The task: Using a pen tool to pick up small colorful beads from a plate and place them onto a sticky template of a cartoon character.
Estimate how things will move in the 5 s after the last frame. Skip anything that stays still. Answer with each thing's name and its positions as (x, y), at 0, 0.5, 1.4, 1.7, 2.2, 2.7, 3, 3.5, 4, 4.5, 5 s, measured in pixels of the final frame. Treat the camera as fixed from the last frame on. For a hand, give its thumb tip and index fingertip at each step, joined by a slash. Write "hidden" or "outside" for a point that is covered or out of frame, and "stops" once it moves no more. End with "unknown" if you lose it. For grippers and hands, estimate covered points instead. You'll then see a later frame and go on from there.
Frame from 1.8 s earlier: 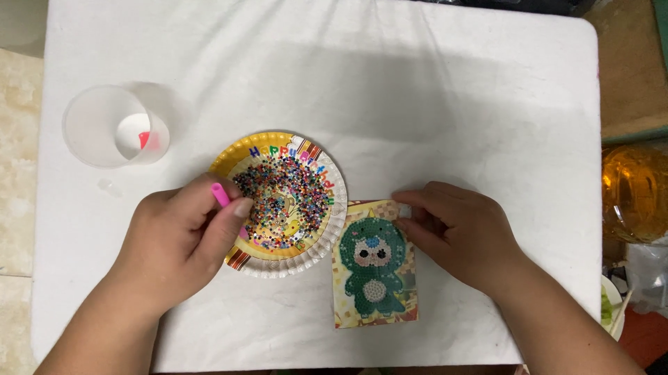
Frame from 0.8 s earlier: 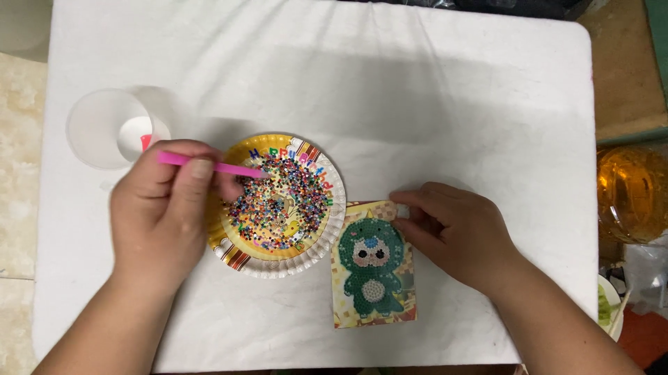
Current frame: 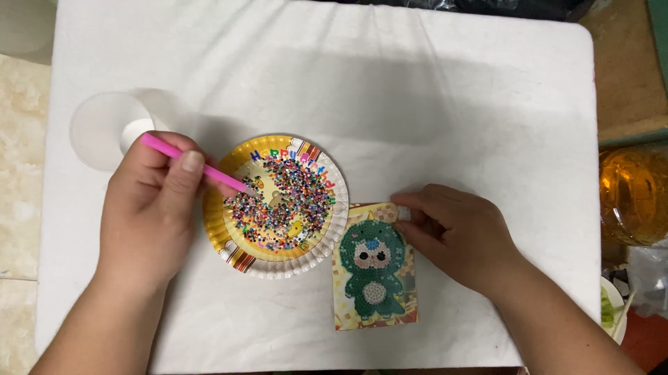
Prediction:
pink applicator pen: (198, 167) (220, 179) (261, 208) (367, 257) (378, 257) (382, 258) (383, 258) (378, 258) (244, 178) (234, 168) (245, 156)
left hand: (196, 153)/(198, 169) (221, 172)/(223, 177) (270, 212)/(266, 206) (375, 270)/(372, 254) (387, 266)/(382, 251) (391, 268)/(386, 253) (391, 268)/(386, 253) (389, 267)/(386, 252) (253, 143)/(275, 165) (246, 144)/(251, 178) (252, 120)/(269, 163)

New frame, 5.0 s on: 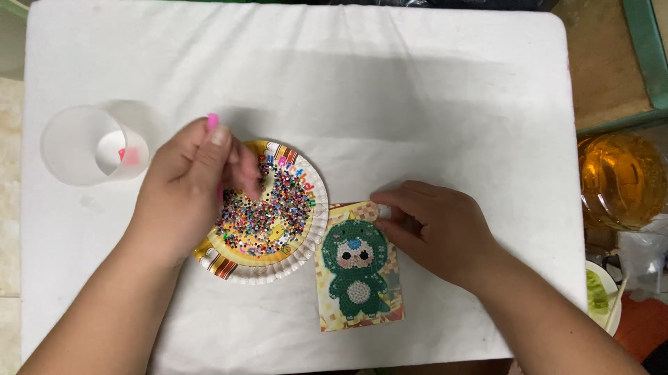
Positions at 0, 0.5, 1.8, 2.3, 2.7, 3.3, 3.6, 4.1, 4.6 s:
pink applicator pen: (217, 161) (181, 157) (206, 145) (218, 149) (222, 152) (203, 143) (214, 148) (227, 152) (222, 153)
left hand: (221, 125)/(242, 167) (190, 117)/(221, 147) (217, 136)/(223, 156) (226, 142)/(230, 158) (229, 145)/(233, 163) (207, 132)/(211, 147) (220, 142)/(225, 154) (235, 146)/(237, 161) (227, 147)/(231, 160)

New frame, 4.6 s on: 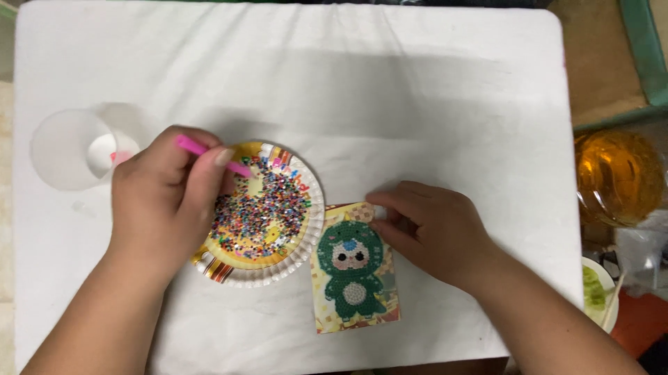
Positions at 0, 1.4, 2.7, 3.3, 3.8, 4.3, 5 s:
pink applicator pen: (214, 156) (357, 271) (241, 181) (241, 173) (264, 180) (272, 184) (259, 183)
left hand: (219, 150)/(224, 163) (369, 284)/(371, 261) (248, 172)/(258, 185) (251, 166)/(256, 181) (278, 184)/(274, 188) (289, 191)/(284, 186) (269, 180)/(272, 199)

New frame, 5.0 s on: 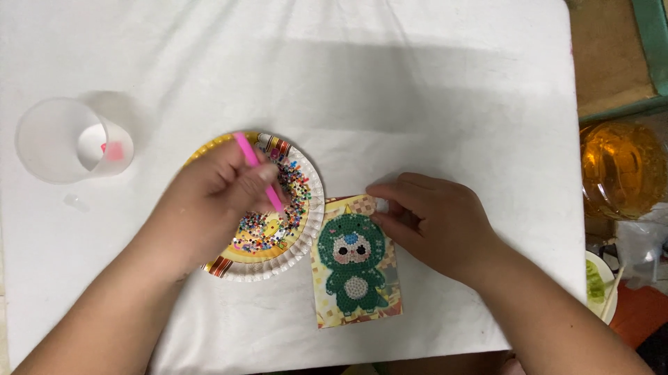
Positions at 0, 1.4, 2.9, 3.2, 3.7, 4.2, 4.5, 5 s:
pink applicator pen: (260, 173) (215, 141) (224, 151) (237, 160) (239, 160) (227, 155) (327, 240) (359, 268)
left hand: (271, 170)/(273, 190) (223, 139)/(227, 147) (237, 144)/(237, 166) (251, 157)/(241, 179) (254, 160)/(246, 182) (238, 150)/(242, 170) (338, 251)/(350, 241) (374, 276)/(377, 257)

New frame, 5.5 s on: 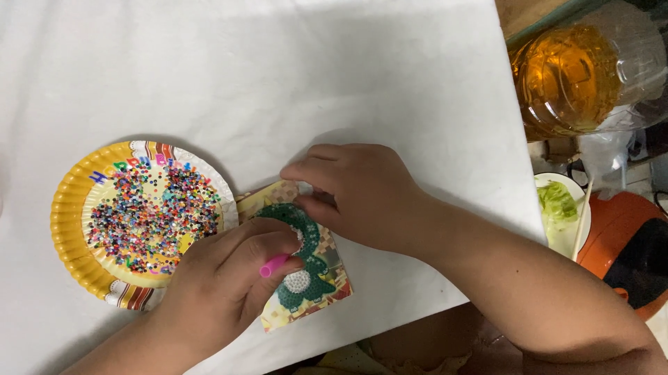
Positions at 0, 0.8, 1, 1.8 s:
pink applicator pen: (277, 262) (24, 197) outside (118, 242)
left hand: (297, 268)/(293, 245) outside/(4, 182) outside (121, 237)/(149, 248)

